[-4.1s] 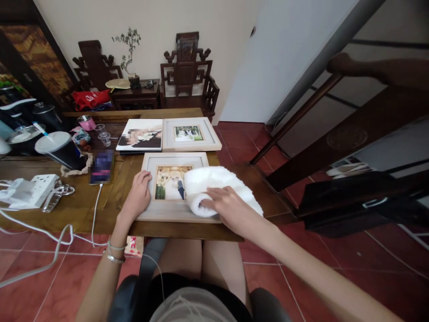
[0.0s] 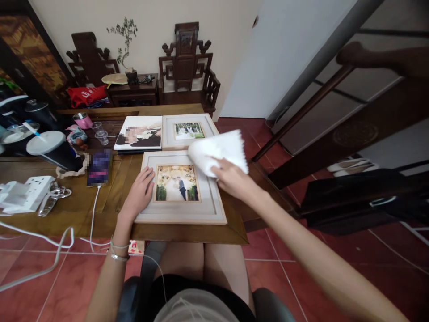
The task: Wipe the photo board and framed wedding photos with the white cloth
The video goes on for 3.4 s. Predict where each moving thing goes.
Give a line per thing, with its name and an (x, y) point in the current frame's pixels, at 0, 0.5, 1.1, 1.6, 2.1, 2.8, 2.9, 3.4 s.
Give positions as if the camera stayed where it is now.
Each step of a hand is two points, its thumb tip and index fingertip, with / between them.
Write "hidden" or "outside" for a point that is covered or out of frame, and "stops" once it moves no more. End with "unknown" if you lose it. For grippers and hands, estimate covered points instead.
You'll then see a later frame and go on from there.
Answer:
white fluffy cloth: hidden (213, 177) (210, 203) (197, 161) (188, 173) (179, 172) (175, 162) (187, 198)
left hand: (154, 182)/(157, 172) (155, 182)/(158, 172) (154, 182)/(158, 172) (154, 182)/(158, 173) (154, 182)/(158, 172) (150, 178)/(152, 164) (149, 178)/(151, 163) (147, 176)/(155, 169)

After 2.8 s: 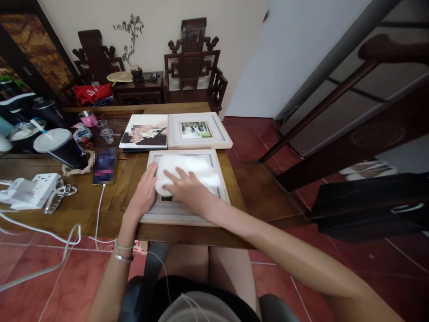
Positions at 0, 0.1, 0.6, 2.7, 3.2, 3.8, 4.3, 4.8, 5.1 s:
white fluffy cloth: (186, 173) (181, 162) (194, 199) hidden (203, 153) (186, 156) (227, 175) (230, 134) (218, 170)
left hand: (156, 178)/(158, 164) (155, 178)/(156, 162) (153, 176)/(160, 169) stops
right hand: (176, 187)/(168, 190) (168, 177)/(163, 177) (171, 221)/(167, 223) unknown

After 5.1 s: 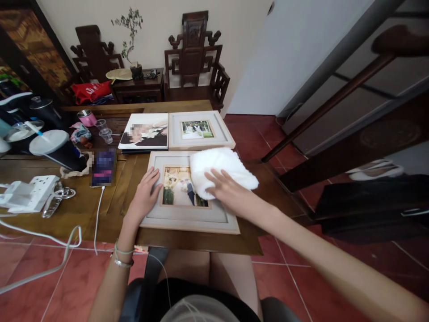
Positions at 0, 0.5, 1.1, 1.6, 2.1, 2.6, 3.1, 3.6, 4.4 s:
white fluffy cloth: (221, 172) (218, 168) (224, 202) (216, 176) (210, 175) (213, 209) (192, 158) (191, 190) (206, 211)
right hand: (220, 196)/(207, 197) (217, 187)/(203, 186) (222, 221)/(206, 219) (207, 199)/(197, 198) (203, 189)/(190, 188) (204, 239)/(187, 233) (184, 177)/(173, 175) (191, 206)/(174, 210) (197, 241)/(182, 243)

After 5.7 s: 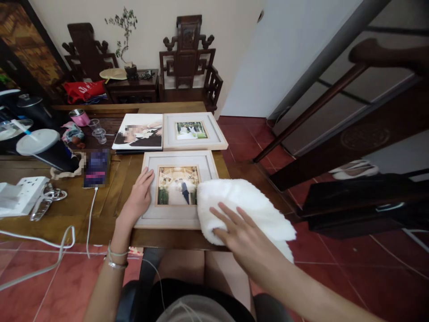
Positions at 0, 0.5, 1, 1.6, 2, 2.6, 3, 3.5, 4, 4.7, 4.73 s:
white fluffy cloth: (242, 214) (179, 144) (219, 155) (225, 151) (219, 180) (213, 163) (222, 201) (212, 160) (216, 185) (219, 214) (219, 213)
right hand: (229, 230)/(214, 229) (165, 169)/(158, 169) (217, 171)/(203, 172) (232, 175)/(210, 172) (220, 204)/(203, 200) (211, 183)/(196, 180) (226, 226)/(205, 224) (203, 178)/(194, 177) (220, 204)/(199, 200) (221, 250)/(195, 236) (220, 250)/(195, 237)

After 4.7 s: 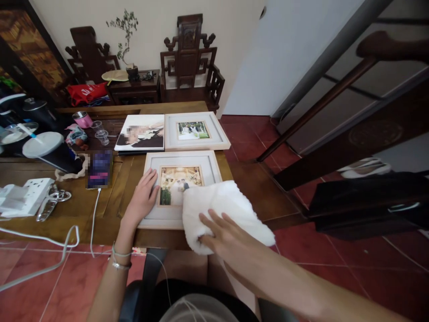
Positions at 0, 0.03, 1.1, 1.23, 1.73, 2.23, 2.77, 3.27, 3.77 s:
white fluffy cloth: (222, 216) (222, 215) (204, 197) (204, 172) (208, 209) (183, 159) (211, 202) (187, 204) (189, 218)
right hand: (224, 252)/(198, 238) (222, 252)/(197, 238) (201, 218)/(186, 217) (196, 188)/(184, 186) (207, 244)/(182, 238) (173, 175)/(165, 176) (197, 228)/(186, 229) (172, 228)/(166, 226) (176, 248)/(171, 246)

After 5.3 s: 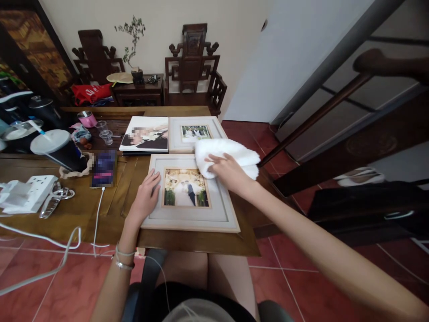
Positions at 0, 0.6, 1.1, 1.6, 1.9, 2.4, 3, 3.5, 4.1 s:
white fluffy cloth: (225, 158) (229, 188) (226, 186) (216, 158) (217, 171) (218, 169) (222, 206) (211, 160) (208, 216)
right hand: (221, 172)/(209, 176) (230, 204)/(209, 204) (219, 212)/(202, 207) (223, 169)/(205, 166) (209, 189)/(197, 190) (234, 187)/(205, 176) (222, 240)/(197, 233) (211, 178)/(192, 173) (211, 250)/(186, 239)

